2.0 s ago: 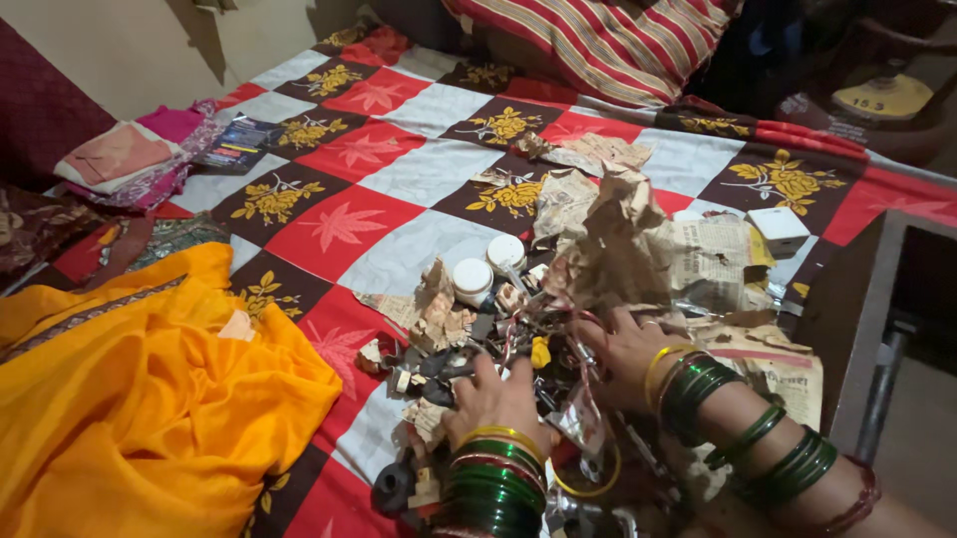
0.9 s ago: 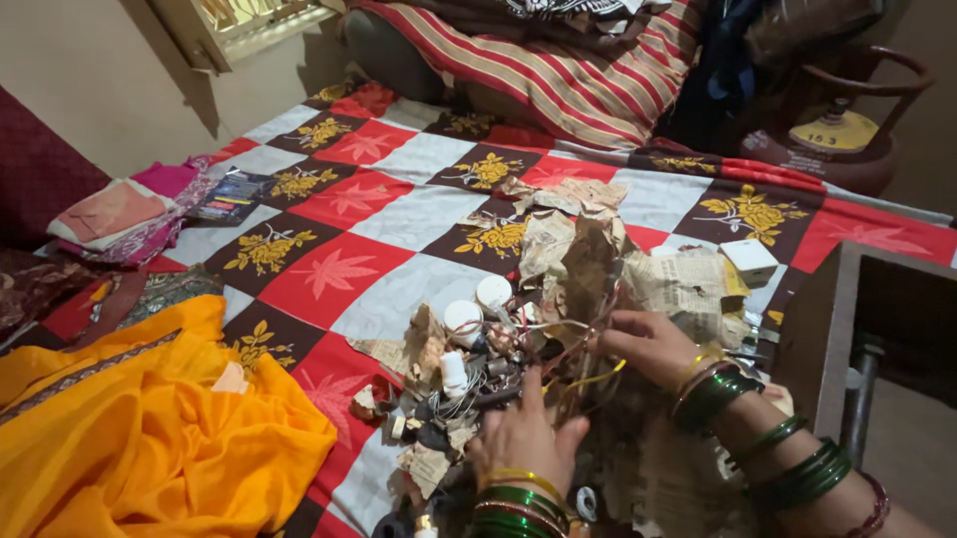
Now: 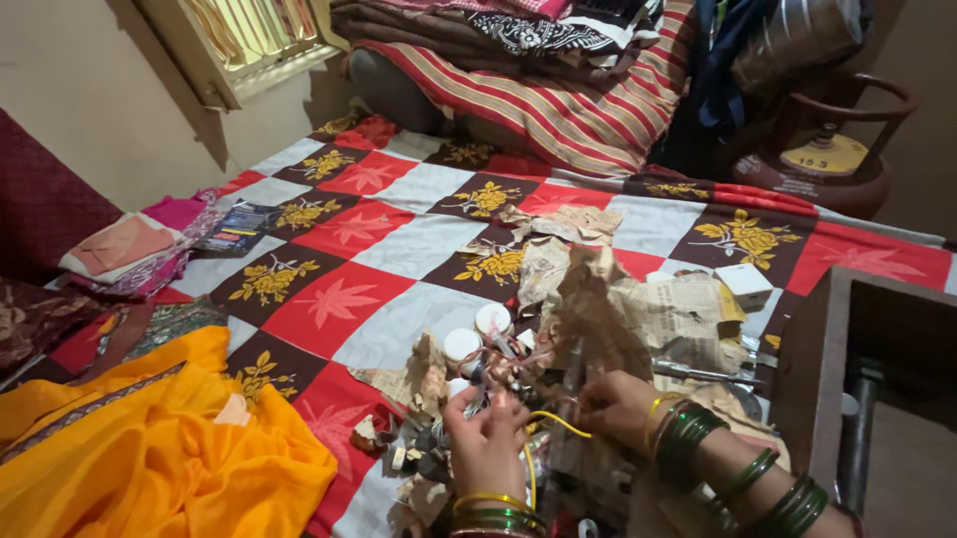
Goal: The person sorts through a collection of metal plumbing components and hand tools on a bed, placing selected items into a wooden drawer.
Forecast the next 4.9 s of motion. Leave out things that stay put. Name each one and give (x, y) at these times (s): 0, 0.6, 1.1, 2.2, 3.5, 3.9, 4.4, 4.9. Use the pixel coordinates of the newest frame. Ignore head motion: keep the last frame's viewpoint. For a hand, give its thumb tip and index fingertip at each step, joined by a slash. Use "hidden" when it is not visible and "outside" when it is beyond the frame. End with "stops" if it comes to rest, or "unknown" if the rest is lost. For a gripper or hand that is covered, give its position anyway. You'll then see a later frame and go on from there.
long steel door bolt with hasp: hidden (568, 405) hidden (551, 418) (554, 326) (428, 311) (476, 303) (496, 311)
yellow wire: (550, 418) (568, 397) (578, 423) (587, 354) (536, 391) stops
left hand: (492, 399)/(483, 394) (562, 457)/(546, 447) (594, 471)/(572, 483) (522, 468)/(516, 442) (521, 394)/(493, 401) (437, 371)/(441, 384) (484, 387)/(485, 375) (494, 390)/(488, 374)
right hand: (586, 424)/(588, 421) (619, 334)/(609, 321) (574, 394)/(570, 372) (632, 319)/(620, 314) (619, 340)/(586, 351) (556, 504)/(554, 507) outside (549, 433)/(538, 415)

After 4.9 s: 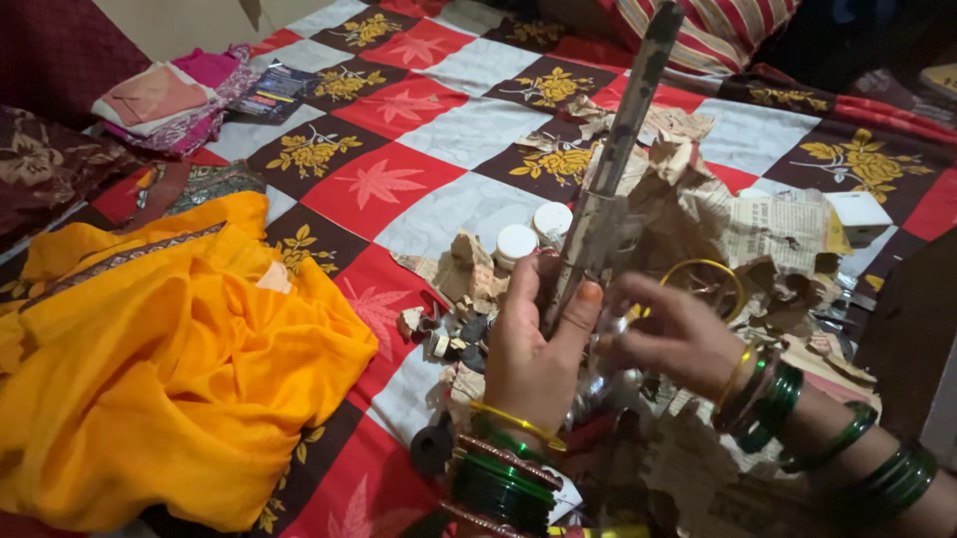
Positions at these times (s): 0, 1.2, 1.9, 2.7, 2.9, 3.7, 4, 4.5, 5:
long steel door bolt with hasp: (604, 194) (479, 224) (598, 214) (563, 214) (564, 212) (540, 207) (535, 209) (498, 206) (521, 213)
chrome water tap: hidden (622, 289) (637, 272) (631, 255) (631, 257) (609, 240) (604, 244) (575, 237) (594, 242)
yellow wire: (700, 281) hidden hidden (675, 298) (653, 313) (659, 294) (661, 290) (668, 261) (683, 237)
left hand: (595, 283)/(583, 266) (535, 273)/(522, 248) (622, 310)/(594, 248) (627, 297)/(570, 251) (631, 298)/(567, 247) (615, 280)/(570, 249) (615, 277)/(577, 264) (578, 261)/(543, 254) (595, 272)/(563, 269)
right hand: (622, 342)/(610, 322) (693, 234)/(673, 246) (698, 237)/(687, 224) (680, 370)/(693, 346) (672, 364)/(684, 345) (654, 332)/(656, 314) (668, 331)/(674, 329) (687, 266)/(680, 254) (692, 276)/(689, 236)

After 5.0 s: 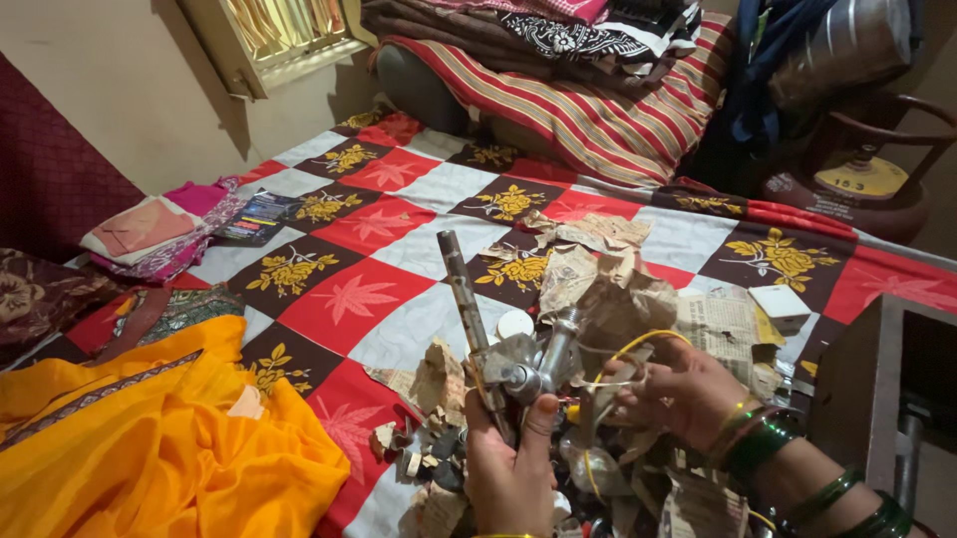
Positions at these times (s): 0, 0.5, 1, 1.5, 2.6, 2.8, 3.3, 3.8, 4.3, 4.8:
long steel door bolt with hasp: (477, 341) (470, 345) (457, 340) (454, 338) (459, 338) (464, 341) (505, 340) (496, 339) (436, 339) (442, 329)
chrome water tap: (544, 363) (537, 368) (525, 361) (519, 356) (523, 360) (533, 366) (560, 366) (538, 367) (486, 357) (487, 355)
flat T-shaped metal bracket: hidden hidden hidden hidden hidden hidden (610, 378) (584, 356) (528, 330) (532, 333)
yellow wire: (628, 347) (630, 375) (611, 404) (635, 388) (633, 342) (615, 366) (634, 441) (634, 441) (660, 341) (667, 389)
tangled red and white wire: hidden hidden hidden (625, 372) (613, 337) (610, 329) hidden hidden hidden (640, 348)
left hand: (547, 393)/(521, 389) (541, 394)/(512, 381) (528, 391)/(490, 366) (522, 389)/(493, 372) (520, 390)/(526, 410) (528, 397)/(519, 396) (565, 398)/(546, 376) (554, 399)/(534, 378) (499, 383)/(489, 383) (501, 383)/(468, 354)
right hand: (644, 381)/(638, 341) (635, 379)/(649, 315) (625, 413)/(646, 405) (647, 447)/(599, 430) (641, 369)/(621, 366) (665, 351)/(662, 386) (657, 319)/(617, 324) (596, 357)/(591, 332) (599, 479)/(583, 451) (644, 420)/(622, 394)

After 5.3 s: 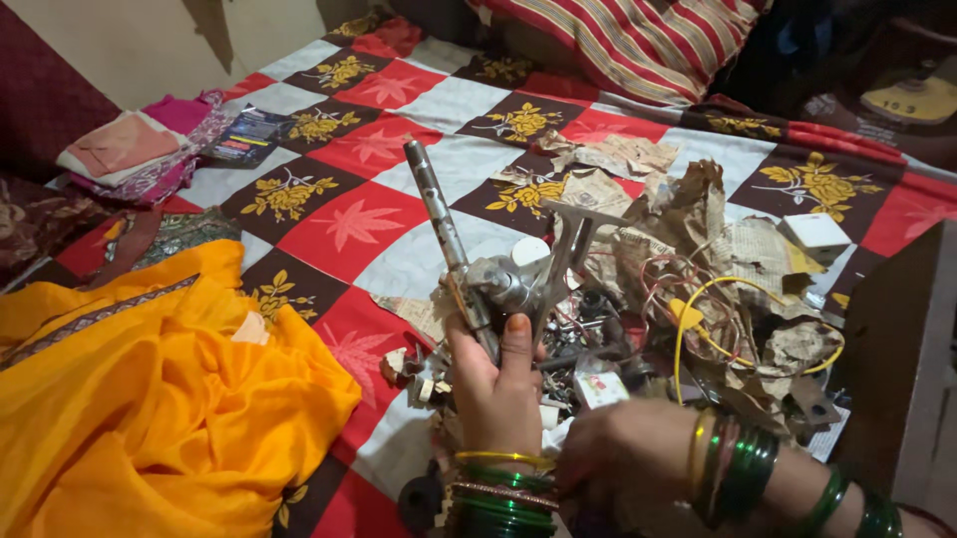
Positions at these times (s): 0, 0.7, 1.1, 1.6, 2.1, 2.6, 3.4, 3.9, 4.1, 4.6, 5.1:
long steel door bolt with hasp: (455, 257) (413, 269) (365, 277) (353, 278) (292, 298) (316, 289) (317, 325) (348, 290) (343, 284) (366, 282) (387, 316)
chrome water tap: (501, 284) (461, 293) (418, 307) (405, 308) (350, 311) (372, 306) (369, 331) (397, 310) (391, 309) (412, 310) (430, 341)
flat T-shaped metal bracket: (559, 266) (526, 271) (481, 275) (467, 283) (414, 264) (432, 253) (424, 303) (455, 276) (453, 282) (471, 287) (487, 317)
green-handled screwdriver: hidden hidden hidden hidden (421, 397) hidden hidden (487, 364) stops
small clear plastic packet: (601, 386) (620, 382) (622, 386) (625, 394) (625, 394) (625, 394) (625, 394) (625, 394) (625, 394) (625, 394) hidden
left hand: (518, 315)/(492, 296) (478, 320)/(461, 325) (435, 339)/(417, 349) (417, 345)/(387, 351) (382, 335)/(377, 352) (393, 332)/(383, 340) (385, 358)/(354, 380) (417, 339)/(380, 349) (415, 338)/(385, 350) (426, 332)/(385, 335) (453, 371)/(434, 379)
right hand: (594, 493)/(560, 489) (625, 473)/(615, 462) (609, 389)/(596, 373) outside (494, 353)/(479, 358) (476, 522)/(441, 482) (490, 420)/(469, 388) (507, 331)/(516, 304) (501, 370)/(481, 321) outside (532, 499)/(470, 464)

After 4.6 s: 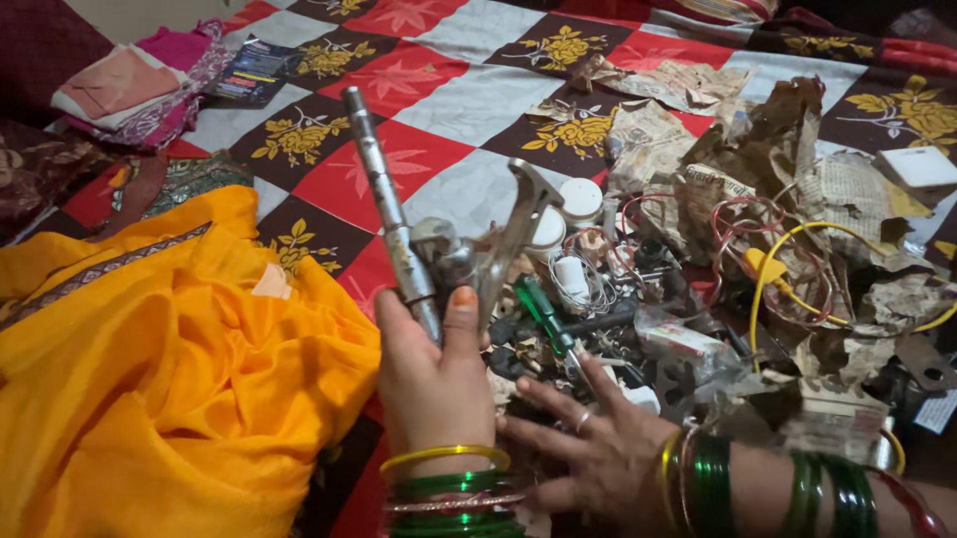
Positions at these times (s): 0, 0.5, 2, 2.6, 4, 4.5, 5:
long steel door bolt with hasp: (392, 221) (414, 261) (451, 293) (512, 283) (574, 274) (551, 276) (534, 282)
chrome water tap: (446, 254) (462, 289) (513, 321) (569, 320) (633, 326) (612, 319) (585, 311)
flat T-shaped metal bracket: (514, 227) (527, 263) (583, 292) (639, 296) (702, 316) (668, 310) (644, 305)
yellow wire: (808, 230) (808, 230) (808, 230) (808, 230) hidden hidden outside
crumpled brown newspaper: (763, 172) (763, 172) (763, 172) (763, 172) (758, 185) (692, 216) (748, 193)
left hand: (463, 279)/(414, 282) (489, 322)/(467, 331) (536, 362)/(503, 336) (582, 362)/(550, 352) (639, 363)/(553, 336) (623, 354)/(597, 338) (600, 353)/(567, 335)
right hand: (572, 529)/(517, 501) (566, 453)/(501, 417) (738, 343)/(762, 330) (781, 387)/(801, 371) (802, 278)/(774, 253) (679, 346)/(678, 328) (727, 291)/(707, 267)

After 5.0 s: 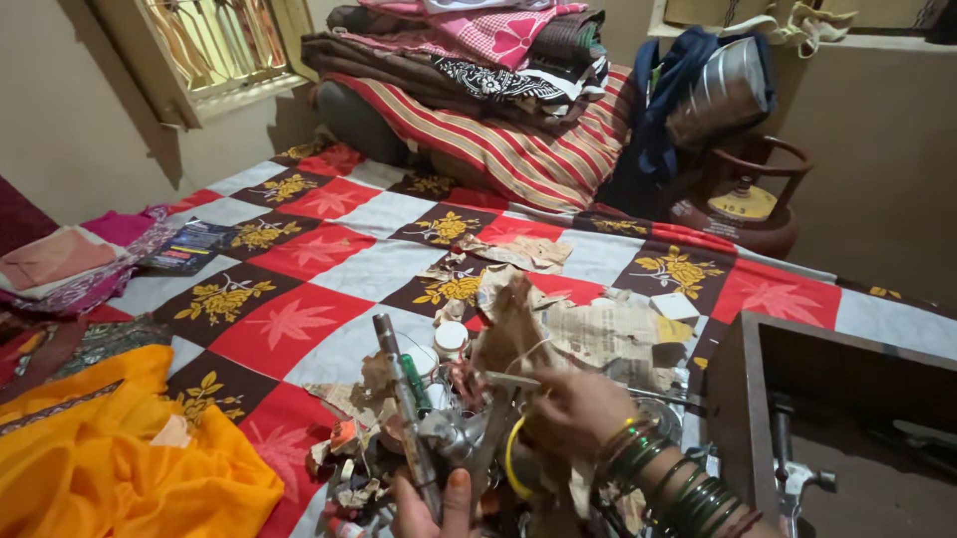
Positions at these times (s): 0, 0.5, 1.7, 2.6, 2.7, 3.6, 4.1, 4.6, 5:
long steel door bolt with hasp: (407, 415) (411, 425) (382, 437) (279, 459) (242, 465) (311, 446) (321, 438) (325, 441) (298, 450)
chrome water tap: (449, 436) (454, 444) (425, 440) (371, 447) (327, 451) (405, 435) (417, 428) (422, 434) (395, 441)
flat T-shaped metal bracket: (493, 426) (499, 435) (462, 417) (355, 410) (322, 403) (391, 406) (402, 403) (407, 406) (381, 410)
flat T-shaped metal bracket: hidden hidden (487, 417) (378, 417) (349, 412) (387, 450) (390, 446) (393, 450) (370, 455)
yellow wire: (513, 448) (516, 427) stops
crumpled brown newspaper: (520, 336) (502, 327) stops
left hand: (460, 471)/(438, 460) (464, 481)/(431, 453) (444, 478)/(404, 455) (357, 468)/(371, 474) (331, 483)/(325, 474) (371, 477)/(368, 466) (377, 475)/(371, 452) (384, 481)/(373, 455) (357, 487)/(349, 462)
right hand: (544, 406)/(533, 390) (598, 387)/(600, 369) (493, 414)/(478, 401) (486, 518)/(494, 501) (516, 486)/(525, 472) (532, 448)/(553, 450) (491, 509)/(487, 478) (492, 522)/(518, 497) (499, 498)/(503, 477)

